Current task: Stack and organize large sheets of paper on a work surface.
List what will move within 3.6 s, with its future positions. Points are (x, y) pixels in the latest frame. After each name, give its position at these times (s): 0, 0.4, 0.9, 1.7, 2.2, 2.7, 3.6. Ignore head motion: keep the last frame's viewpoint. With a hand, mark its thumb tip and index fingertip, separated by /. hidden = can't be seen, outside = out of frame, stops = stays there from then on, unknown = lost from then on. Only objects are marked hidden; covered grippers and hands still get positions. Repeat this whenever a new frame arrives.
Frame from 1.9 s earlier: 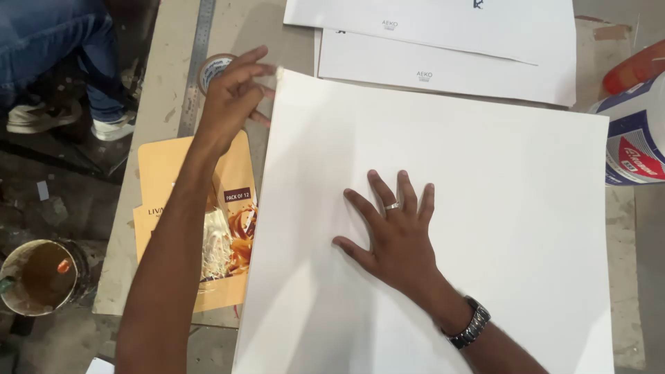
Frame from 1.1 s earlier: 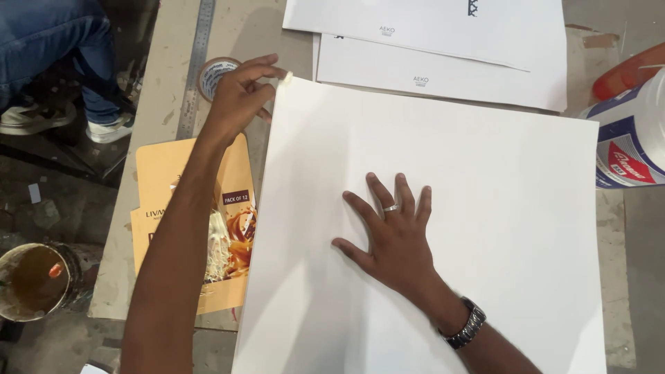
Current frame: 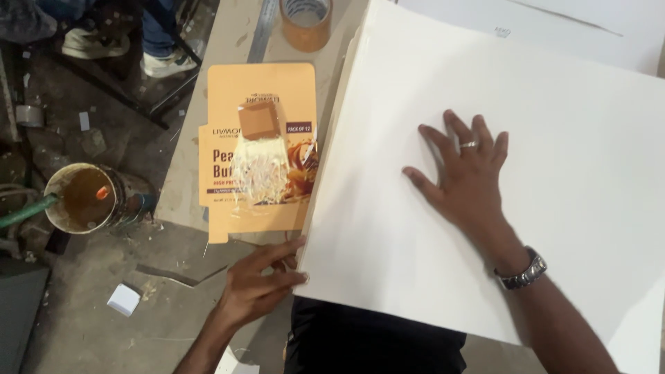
left hand: (298, 279)/(304, 274) (301, 269)/(304, 262) (284, 283)/(307, 259) (339, 40)/(357, 2) (344, 23)/(357, 17) (338, 48)/(358, 37) (285, 320)/(268, 284)

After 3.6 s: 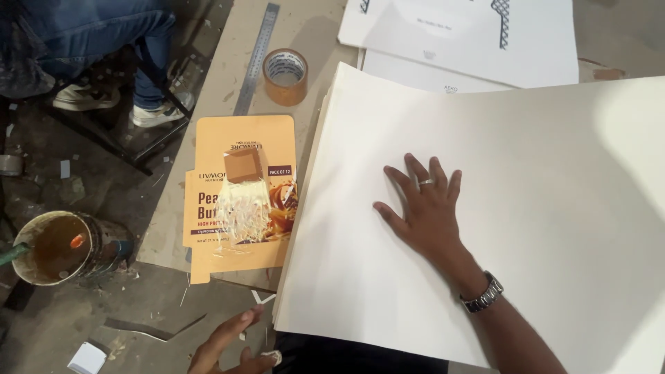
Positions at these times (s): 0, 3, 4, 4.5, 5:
large white paper sheet with AMBER print: (478, 223) (453, 38) (457, 54) stops
right hand: (378, 207)/(391, 170) (424, 99)/(450, 68) (397, 147)/(397, 137) (369, 216)/(371, 183) (371, 216)/(373, 184)

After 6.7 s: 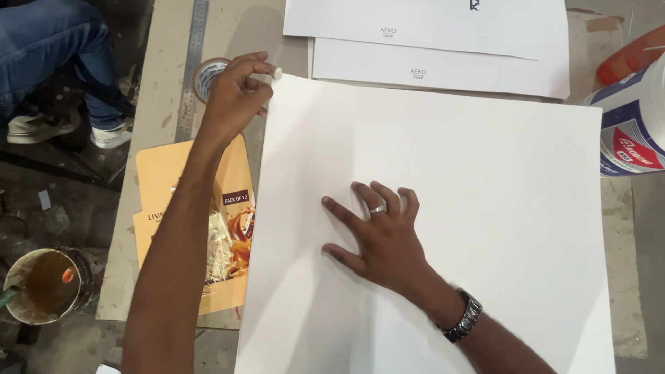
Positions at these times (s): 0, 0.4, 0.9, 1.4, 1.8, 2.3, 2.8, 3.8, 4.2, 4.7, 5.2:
left hand: (267, 89)/(273, 71) (256, 94)/(269, 80) (257, 107)/(270, 97) (264, 99)/(274, 87) (261, 170)/(270, 158) (245, 314)/(253, 304) outside outside (243, 131)/(261, 95) (246, 97)/(271, 79) (256, 223)/(264, 217)

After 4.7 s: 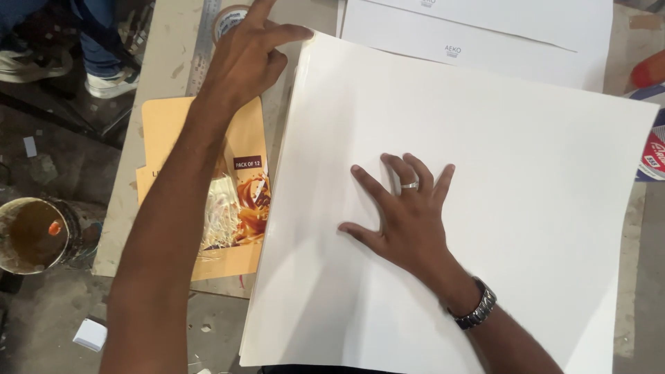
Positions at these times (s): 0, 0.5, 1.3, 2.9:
large white paper sheet with AMBER print: (447, 220) (447, 220) (447, 220) (493, 159)
left hand: (274, 56)/(303, 37) (276, 193)/(287, 187) (220, 357)/(244, 351) unknown
right hand: (340, 230)/(357, 173) (344, 227)/(361, 172) (353, 227)/(369, 181) (455, 248)/(449, 206)

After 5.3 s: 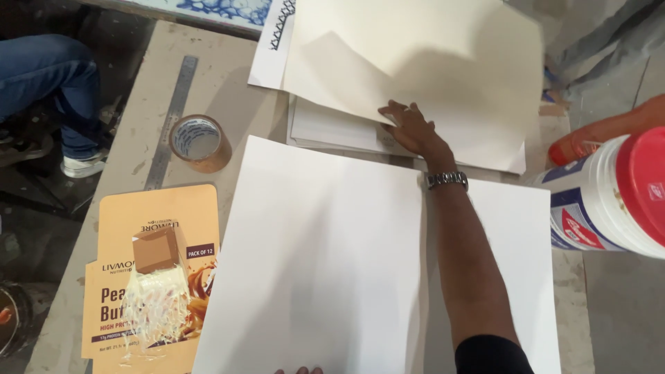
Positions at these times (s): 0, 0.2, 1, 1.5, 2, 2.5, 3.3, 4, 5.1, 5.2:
large white paper sheet with AMBER print: (416, 68) (421, 66) (397, 130) stops
right hand: (382, 127)/(381, 112) (380, 128)/(379, 113) (335, 252)/(334, 239) (316, 333)/(313, 300) (316, 332)/(315, 297) (315, 333)/(314, 297) (312, 332)/(319, 289) (315, 339)/(322, 295) stops

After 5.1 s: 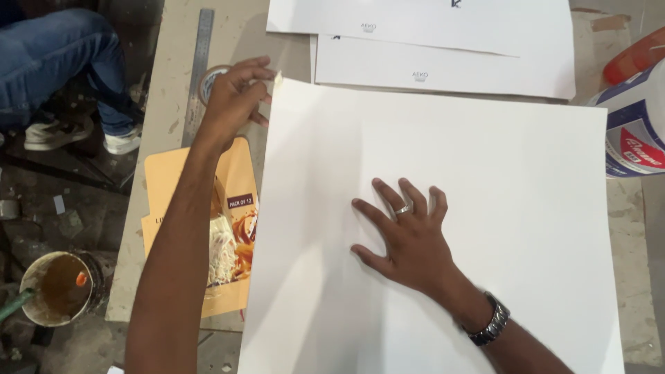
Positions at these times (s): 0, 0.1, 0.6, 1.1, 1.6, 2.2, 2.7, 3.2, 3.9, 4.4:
left hand: (263, 91)/(275, 78) (265, 93)/(275, 84) (265, 99)/(275, 95) (259, 80)/(272, 77) (262, 102)/(273, 99) (263, 74)/(276, 74) (258, 118)/(269, 116) (265, 113)/(276, 106) (251, 254)/(264, 244) outside

